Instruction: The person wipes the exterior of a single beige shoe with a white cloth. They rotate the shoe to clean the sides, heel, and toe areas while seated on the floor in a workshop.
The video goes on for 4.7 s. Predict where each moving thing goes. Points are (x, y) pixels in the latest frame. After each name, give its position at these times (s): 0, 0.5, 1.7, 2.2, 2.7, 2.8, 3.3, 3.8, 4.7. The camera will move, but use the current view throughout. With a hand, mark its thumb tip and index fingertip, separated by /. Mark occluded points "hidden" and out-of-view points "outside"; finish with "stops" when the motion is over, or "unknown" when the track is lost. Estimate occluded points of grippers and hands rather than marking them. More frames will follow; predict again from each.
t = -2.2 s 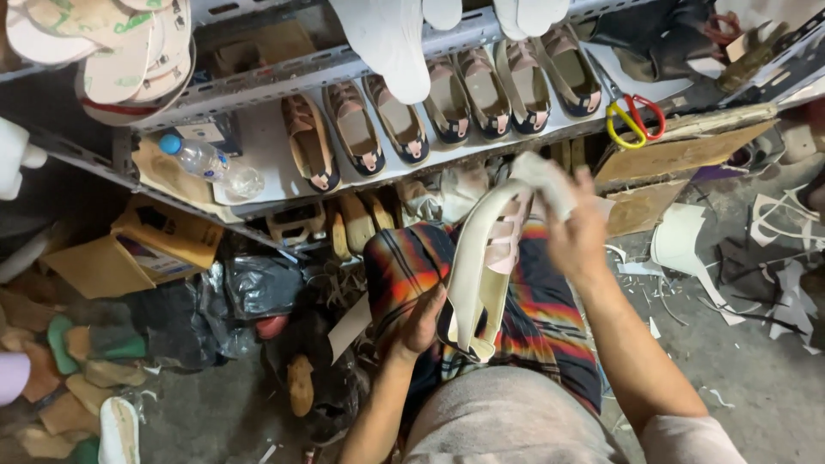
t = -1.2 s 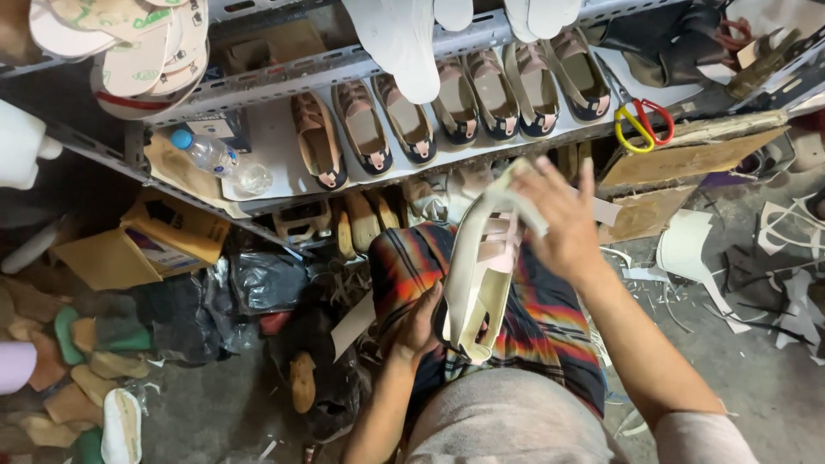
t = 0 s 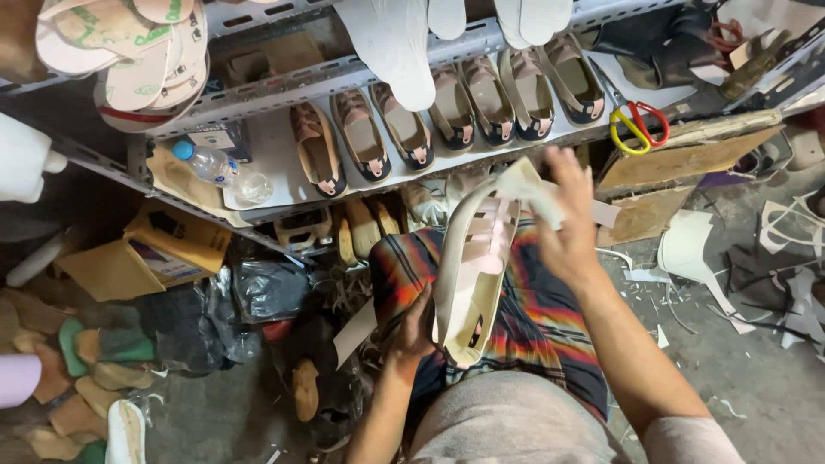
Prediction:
beige shoe with pink straps and navy heel: (473, 273) (463, 277) (451, 262) (458, 259) (455, 255) (452, 254) (449, 250) (460, 253) (477, 266)
white cleaning cloth: (532, 191) (512, 195) (508, 197) (504, 195) (501, 208) (490, 221) (542, 190) (495, 227) (520, 207)
left hand: (429, 285)/(459, 283) (413, 302)/(437, 282) (418, 270)/(444, 272) (430, 269)/(459, 274) (433, 261)/(462, 266) (430, 260)/(457, 264) (385, 278)/(409, 282) (437, 257)/(466, 261) (434, 266)/(470, 266)
right hand: (535, 201)/(538, 161) (517, 217)/(498, 191) (512, 225)/(490, 192) (506, 220)/(486, 189) (496, 224)/(479, 195) (493, 245)/(471, 219) (542, 207)/(571, 146) (495, 247)/(478, 214) (522, 228)/(514, 200)

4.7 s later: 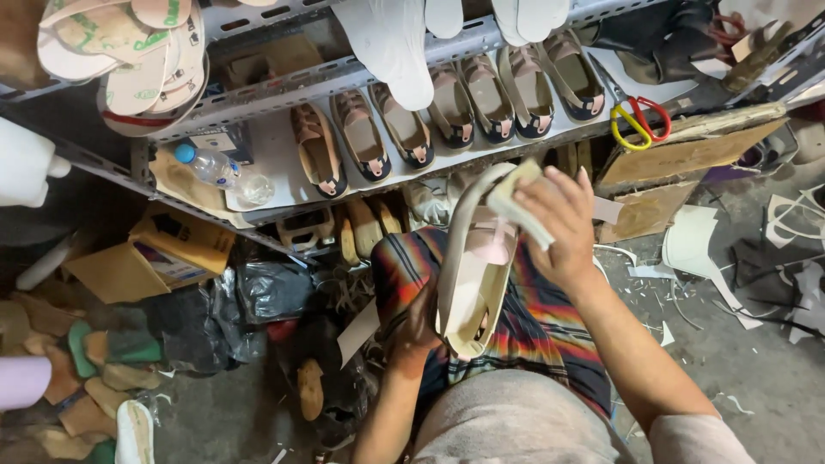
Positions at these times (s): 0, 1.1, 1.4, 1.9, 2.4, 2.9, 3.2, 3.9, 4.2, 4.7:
white cleaning cloth: (518, 202) (485, 220) (476, 227) (493, 216) (539, 184) (508, 184) (509, 184) (520, 184) (521, 182) (545, 187)
left hand: (434, 263)/(470, 263) (438, 267)/(473, 262) (440, 269)/(473, 261) (444, 271)/(470, 259) (439, 278)/(467, 266) (437, 278)/(467, 266) (437, 275)/(465, 265) (418, 278)/(444, 273) (430, 282)/(456, 278) (435, 269)/(465, 267)
right hand: (521, 224)/(513, 195) (484, 246)/(477, 203) (476, 253)/(470, 220) (493, 239)/(486, 218) (543, 200)/(542, 186) (514, 206)/(501, 181) (512, 205)/(497, 176) (529, 204)/(512, 178) (529, 204)/(517, 187) (551, 195)/(546, 177)

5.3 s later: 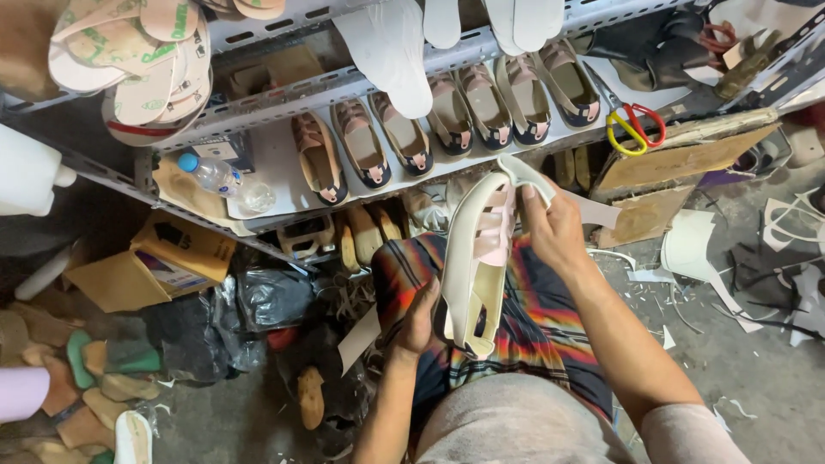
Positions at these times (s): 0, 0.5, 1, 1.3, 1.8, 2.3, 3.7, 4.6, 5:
beige shoe with pink straps and navy heel: (477, 266) (477, 273) (481, 249) (478, 266) (475, 266) (471, 258) (470, 254) (452, 252) (452, 251)
white cleaning cloth: (527, 178) (472, 254) (464, 283) (487, 209) (485, 199) (483, 210) (539, 184) (486, 218) (511, 240)
left hand: (432, 279)/(457, 272) (449, 273)/(467, 262) (455, 279)/(458, 272) (436, 272)/(457, 268) (444, 269)/(472, 262) (434, 265)/(467, 261) (427, 260)/(453, 255) (434, 268)/(462, 267) (434, 269)/(468, 275)
right hand: (528, 192)/(518, 181) (473, 271)/(455, 248) (471, 304)/(451, 286) (492, 224)/(480, 200) (497, 218)/(492, 195) (493, 235)/(476, 213) (542, 196)/(527, 174) (492, 245)/(473, 212) (527, 256)/(497, 239)

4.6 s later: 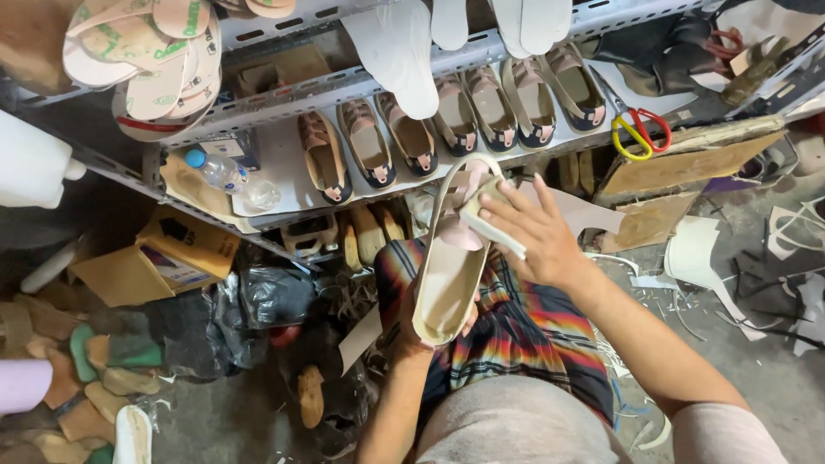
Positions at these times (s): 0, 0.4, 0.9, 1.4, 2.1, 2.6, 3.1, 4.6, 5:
beige shoe with pink straps and navy heel: (455, 253) (455, 252) (455, 252) (465, 249) (463, 234) (459, 239) (461, 249) (482, 234) (486, 228)
white cleaning cloth: (490, 219) (515, 241) (489, 234) (505, 205) (470, 278) (475, 274) (515, 213) (475, 256) (481, 234)
left hand: (437, 269)/(465, 268) (437, 270)/(471, 277) (433, 268)/(473, 286) (452, 277)/(480, 295) (451, 278)/(484, 272) (430, 290)/(473, 266) (409, 311)/(466, 267) (460, 260)/(476, 237) (463, 251)/(475, 225)
right hand: (496, 247)/(477, 213) (530, 258)/(500, 241) (490, 255)/(477, 221) (508, 223)/(498, 189) (482, 305)/(456, 270) (482, 296)/(462, 263) (512, 239)/(512, 198) (480, 272)/(458, 254) (490, 254)/(469, 228)

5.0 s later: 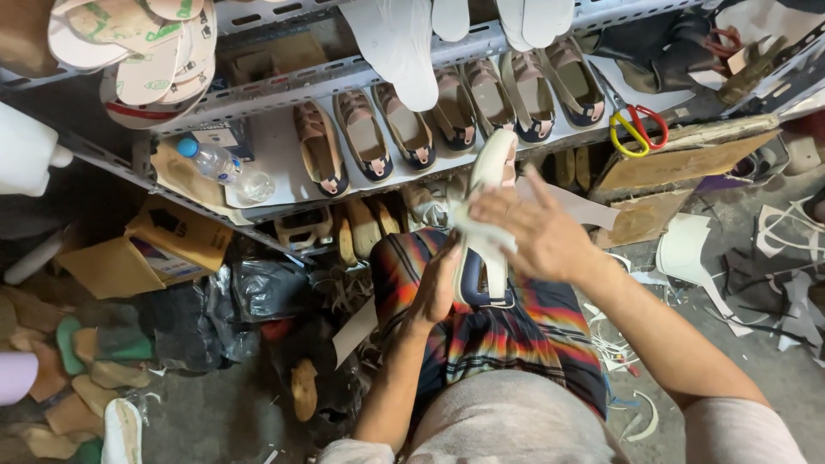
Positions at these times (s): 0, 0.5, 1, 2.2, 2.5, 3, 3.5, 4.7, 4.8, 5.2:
beige shoe with pink straps and navy heel: (486, 219) (491, 248) (455, 212) (464, 198) (461, 197) (468, 193) (458, 192) (408, 237) stops
white cleaning cloth: (481, 226) (488, 203) (500, 221) (477, 253) (466, 265) (464, 259) (472, 248) (492, 234) (494, 226) (482, 234)
left hand: (463, 242)/(475, 216) (466, 258)/(486, 235) (413, 266)/(469, 247) (416, 236)/(475, 230) (424, 229)/(475, 223) (440, 228)/(477, 222) (442, 225)/(470, 210) (479, 241)/(458, 220) (483, 244)/(462, 223) (474, 237)/(464, 222)
right hand: (489, 245)/(469, 218) (495, 218)/(478, 193) (503, 251)/(491, 202) (476, 276)/(470, 235) (470, 291)/(459, 249) (471, 281)/(466, 239) (473, 275)/(476, 229) (493, 248)/(484, 214) (497, 243)/(488, 209) (488, 252)/(471, 228)

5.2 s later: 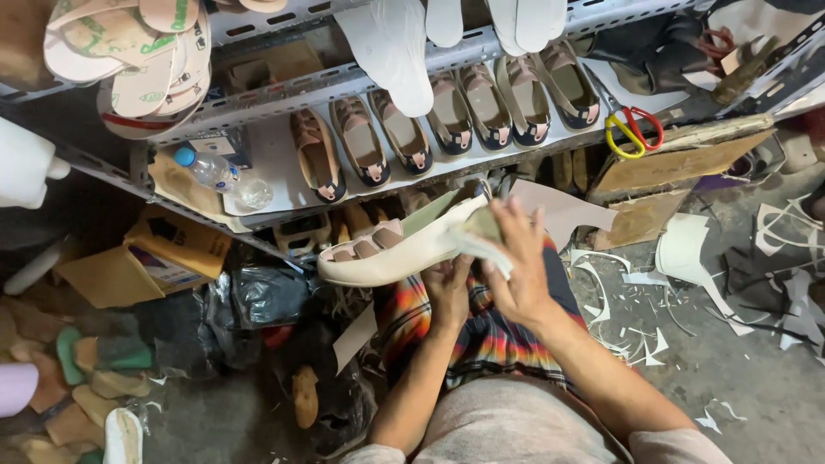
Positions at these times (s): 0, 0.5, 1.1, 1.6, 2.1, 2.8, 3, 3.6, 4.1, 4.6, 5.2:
beige shoe with pink straps and navy heel: (406, 242) (405, 239) (417, 234) (415, 234) (412, 237) (420, 234) (421, 224) (457, 215) (459, 218) (464, 212) (462, 207)
white cleaning cloth: (480, 241) (489, 236) (505, 227) (488, 236) (487, 229) (510, 208) (479, 256) (492, 236) (519, 216) (493, 242) (464, 273)
left hand: (472, 244)/(461, 229) (456, 249)/(437, 227) (459, 247)/(444, 218) (438, 251)/(441, 224) (446, 257)/(440, 230) (434, 254)/(456, 234) (420, 244)/(447, 217) (423, 230)/(459, 214) (415, 238)/(470, 228) (422, 231)/(461, 229) (415, 225)/(457, 212)
right hand: (486, 258)/(468, 235) (498, 253)/(485, 217) (505, 251)/(494, 215) (497, 253)/(481, 231) (488, 248)/(484, 208) (518, 229)/(514, 183) (485, 278)/(471, 239) (494, 257)/(494, 213) (522, 232)/(522, 196) (498, 261)/(488, 229) (468, 295)/(452, 269)

